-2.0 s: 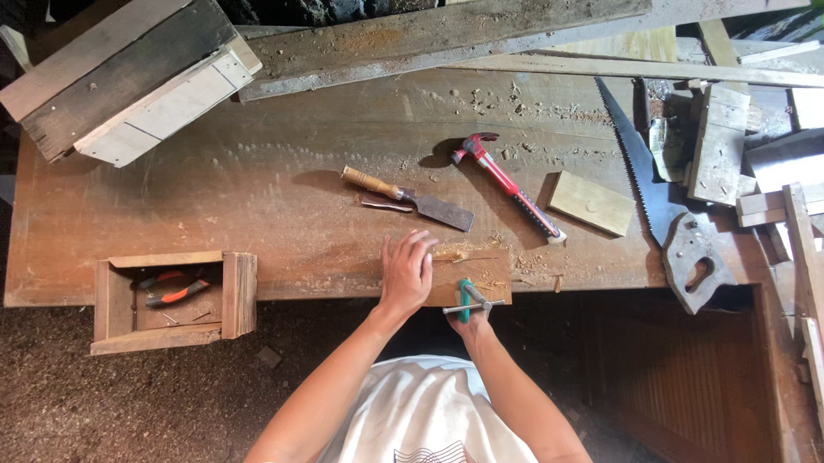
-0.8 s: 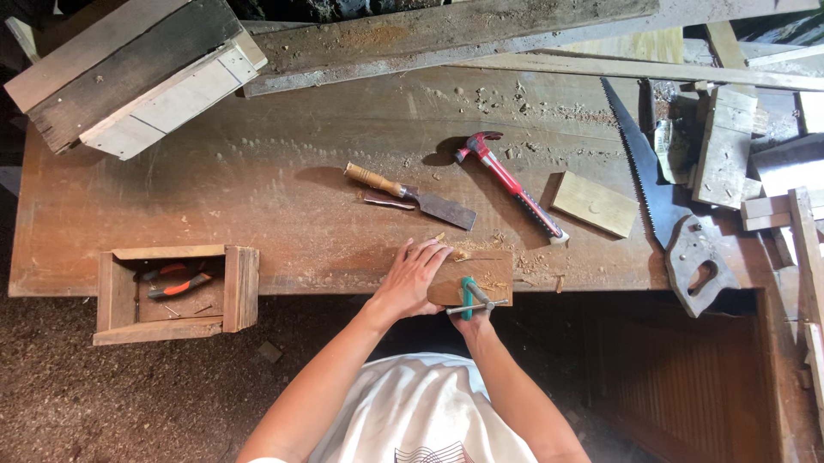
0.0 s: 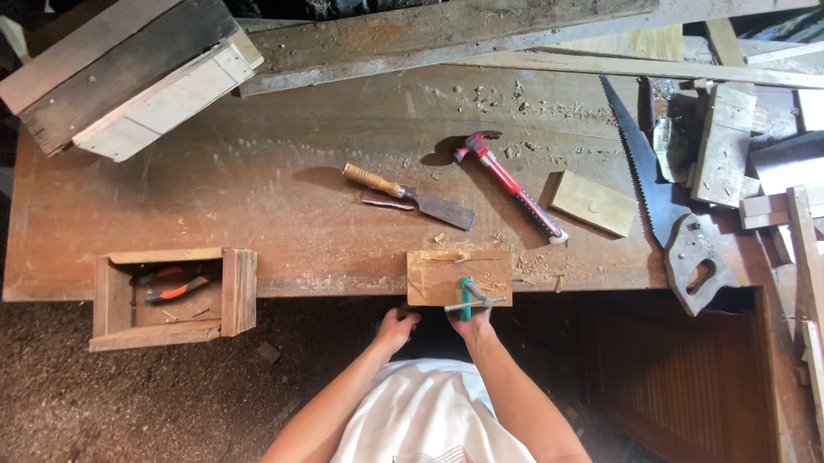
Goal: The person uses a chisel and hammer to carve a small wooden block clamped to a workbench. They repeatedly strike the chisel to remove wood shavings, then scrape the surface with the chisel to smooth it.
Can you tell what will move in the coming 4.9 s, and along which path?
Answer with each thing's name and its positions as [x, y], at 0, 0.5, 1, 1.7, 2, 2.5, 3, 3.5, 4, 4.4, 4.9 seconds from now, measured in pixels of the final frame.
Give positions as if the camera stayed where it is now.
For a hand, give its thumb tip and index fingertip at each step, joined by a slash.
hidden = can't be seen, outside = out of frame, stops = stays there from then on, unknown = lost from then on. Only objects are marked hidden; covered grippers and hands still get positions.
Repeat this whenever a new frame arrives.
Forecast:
green C-clamp with metal screw handle: [469, 298] [462, 294] [463, 295] [462, 283] [462, 283] [453, 289] [452, 288] [455, 293] [453, 292] [452, 289] [460, 300]
left hand: [416, 312]/[421, 311] [447, 291]/[448, 280] [450, 293]/[453, 285] [433, 287]/[439, 276] [425, 284]/[435, 273] [423, 279]/[436, 269] [423, 282]/[432, 273] [427, 284]/[435, 274] [425, 283]/[434, 275] [423, 282]/[432, 269] [422, 278]/[432, 277]
right hand: [466, 281]/[459, 278] [465, 279]/[461, 271] [460, 279]/[455, 273] [477, 276]/[456, 271] [478, 286]/[463, 284] [547, 291]/[535, 297] [525, 282]/[513, 268] [499, 270]/[484, 254] [486, 278]/[467, 254] [477, 275]/[459, 242] [450, 264]/[448, 281]

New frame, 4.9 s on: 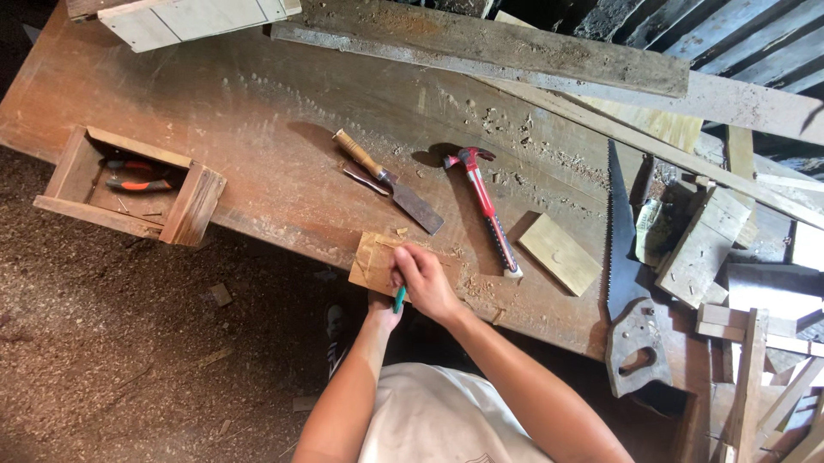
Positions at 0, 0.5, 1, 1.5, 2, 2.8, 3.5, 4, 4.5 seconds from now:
left hand: [382, 265]/[392, 267] [382, 265]/[396, 257] [384, 264]/[396, 256] [388, 261]/[398, 266] [382, 264]/[397, 258] [377, 257]/[399, 246] [380, 284]/[384, 276] [374, 285]/[397, 279] [390, 297]/[406, 282]
right hand: [398, 251]/[391, 267] [439, 288]/[437, 260] [434, 309]/[417, 266] [399, 261]/[404, 285] [416, 269]/[402, 259] [394, 313]/[390, 277] [393, 302]/[406, 282] [429, 289]/[428, 288] [416, 302]/[419, 287]

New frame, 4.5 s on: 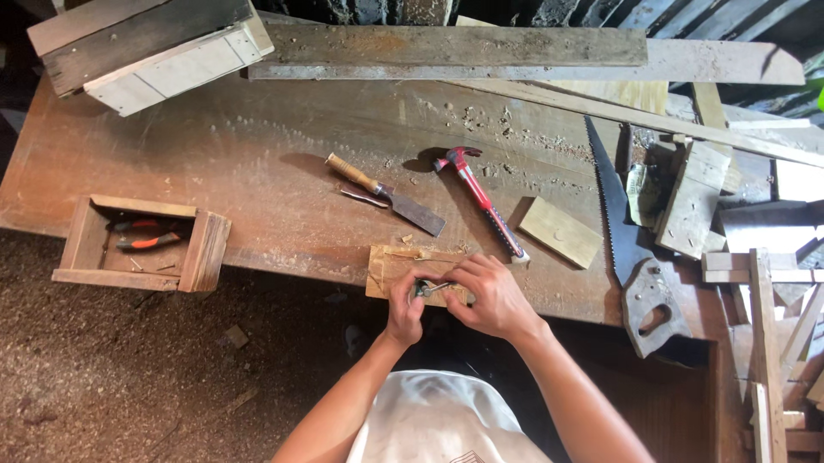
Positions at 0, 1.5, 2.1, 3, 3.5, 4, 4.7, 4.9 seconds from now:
green C-clamp with metal screw handle: [424, 289] hidden [431, 314] [438, 301] stops
left hand: [423, 298]/[433, 282] [438, 297]/[423, 277] stops
right hand: [449, 297]/[449, 283] [427, 316]/[450, 308] [421, 303]/[441, 311] [415, 257]/[433, 271] [427, 279]/[417, 275] [444, 304]/[423, 274] [458, 294]/[447, 261] [458, 295]/[448, 264]

